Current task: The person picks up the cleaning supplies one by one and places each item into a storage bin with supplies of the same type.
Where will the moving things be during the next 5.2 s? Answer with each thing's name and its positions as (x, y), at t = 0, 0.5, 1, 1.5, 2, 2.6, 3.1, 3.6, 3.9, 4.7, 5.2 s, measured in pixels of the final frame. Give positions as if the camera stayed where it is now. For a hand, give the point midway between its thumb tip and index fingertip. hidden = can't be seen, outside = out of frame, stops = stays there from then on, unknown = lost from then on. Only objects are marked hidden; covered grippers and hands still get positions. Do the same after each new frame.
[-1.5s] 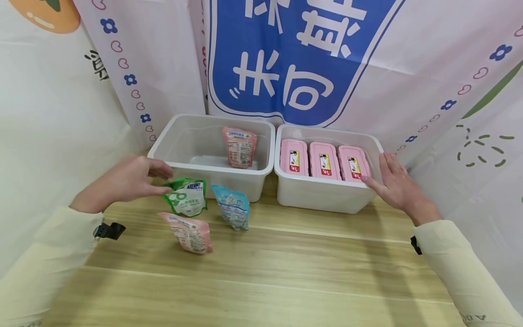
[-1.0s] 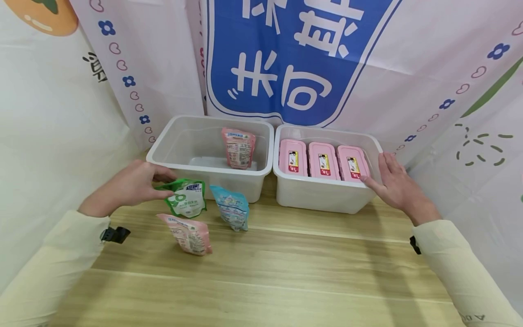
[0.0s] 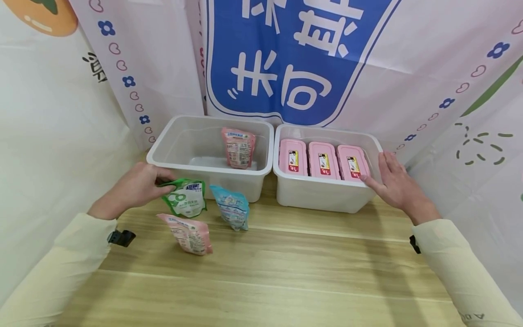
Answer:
green and white detergent pouch: (186, 198) (185, 198) (182, 199) (179, 196) (174, 188) (166, 163) (166, 136) (173, 123) (175, 122) (186, 122) (194, 125)
left hand: (170, 188) (170, 186) (169, 186) (165, 181) (157, 170) (145, 139) (143, 110) (151, 100) (155, 98) (171, 100) (182, 105)

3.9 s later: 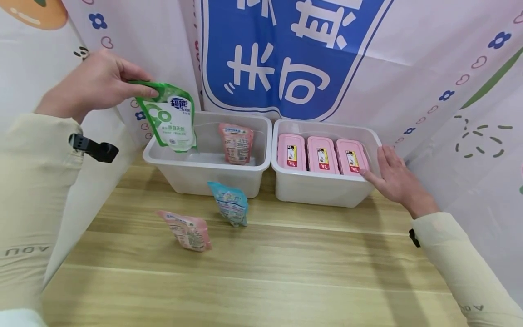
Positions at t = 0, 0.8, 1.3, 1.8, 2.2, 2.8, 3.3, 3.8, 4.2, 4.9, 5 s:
green and white detergent pouch: (170, 118) (182, 118) (190, 121) (198, 124) (199, 125) (198, 129) (198, 135) (199, 137) (201, 141) stops
left hand: (149, 93) (165, 95) (177, 100) (184, 104) (186, 106) (185, 112) (187, 119) (189, 120) (191, 124) stops

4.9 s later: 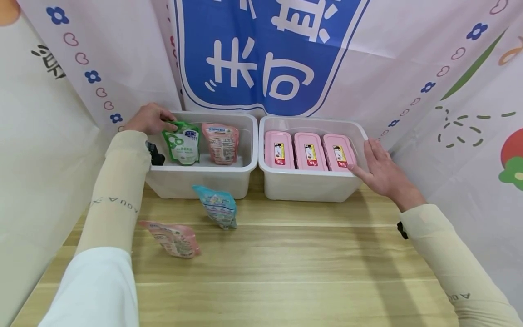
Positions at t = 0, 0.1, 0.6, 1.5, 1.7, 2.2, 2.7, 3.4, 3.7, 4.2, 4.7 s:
left hand: (170, 126) (171, 126) (168, 129) (156, 120) (151, 118) (139, 132) (145, 159) (150, 198) (150, 209) (156, 225) (157, 234)

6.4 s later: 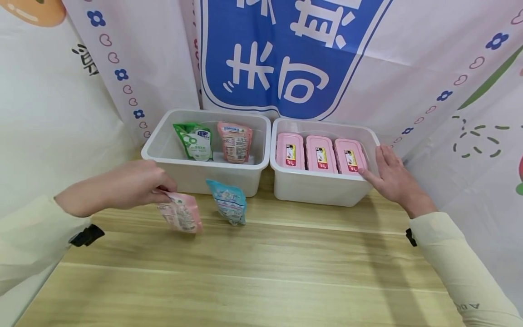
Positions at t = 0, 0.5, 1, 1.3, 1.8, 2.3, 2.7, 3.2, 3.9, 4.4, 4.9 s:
pink detergent pouch: (181, 212) (172, 196) (168, 183) (165, 172) (167, 153) (173, 136) (175, 126) (178, 123) (185, 132) (188, 138) (188, 142)
left hand: (166, 204) (156, 188) (151, 174) (148, 162) (150, 139) (155, 120) (157, 108) (161, 107) (170, 117) (175, 126) (176, 132)

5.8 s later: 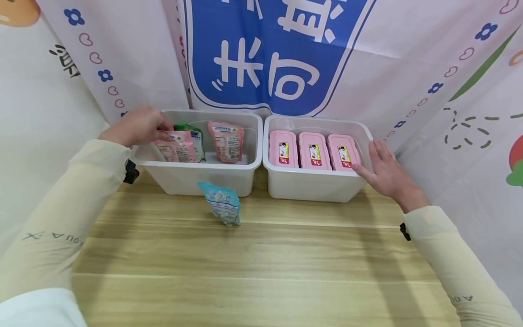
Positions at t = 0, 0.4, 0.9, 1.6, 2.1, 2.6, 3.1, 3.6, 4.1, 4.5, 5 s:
pink detergent pouch: (177, 147) (179, 149) (182, 149) (181, 149) (167, 151) stops
left hand: (166, 140) (169, 142) (172, 145) (173, 147) (169, 137) (173, 142) (191, 157) (203, 172) (207, 179) (210, 185) (211, 191)

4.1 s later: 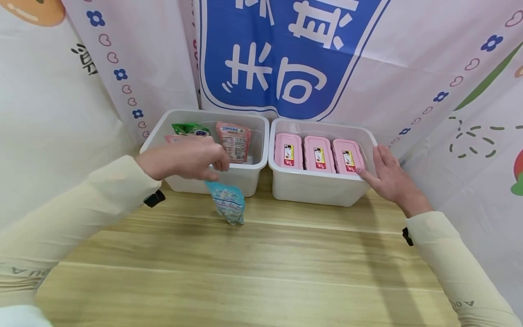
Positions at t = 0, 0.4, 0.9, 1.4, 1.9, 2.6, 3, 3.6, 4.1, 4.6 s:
blue detergent pouch: (229, 202) (229, 202) (229, 202) (229, 203) (229, 203) (227, 202) (225, 196) (217, 189) (212, 167) (210, 141)
left hand: (216, 177) (218, 182) (218, 189) (221, 193) (221, 194) (219, 193) (216, 188) (209, 180) (205, 156) (202, 123)

